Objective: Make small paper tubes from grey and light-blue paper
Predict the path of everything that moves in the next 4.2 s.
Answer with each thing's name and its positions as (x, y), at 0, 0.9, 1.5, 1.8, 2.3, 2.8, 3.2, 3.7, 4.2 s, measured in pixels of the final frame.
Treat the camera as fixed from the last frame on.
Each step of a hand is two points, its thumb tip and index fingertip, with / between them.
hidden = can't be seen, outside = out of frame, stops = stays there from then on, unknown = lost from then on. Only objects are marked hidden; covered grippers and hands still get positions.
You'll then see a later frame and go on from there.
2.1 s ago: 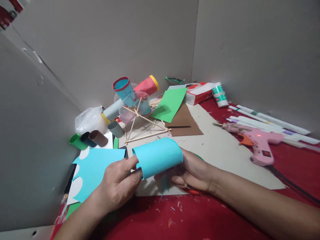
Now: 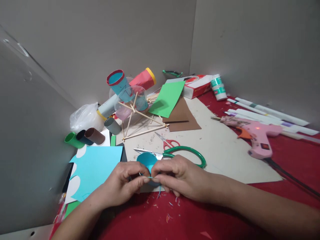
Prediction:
light-blue paper tube: (148, 169) (149, 169) (151, 173) (152, 179) (153, 188) (159, 192) (158, 181) (117, 144) (118, 147)
left hand: (149, 178)/(151, 184) (147, 176)/(151, 181) (149, 182)/(151, 189) (145, 181)/(146, 188) (146, 184)/(146, 190) (143, 183)/(138, 182) (151, 179)/(147, 184) (119, 146)/(119, 148) (120, 147)/(122, 150)
right hand: (155, 179)/(158, 188) (156, 174)/(149, 174) (158, 178)/(153, 179) (160, 179)/(161, 187) (161, 182)/(166, 188) (160, 173)/(158, 172) (155, 176)/(155, 180) (170, 156)/(171, 155) (179, 164)/(165, 150)

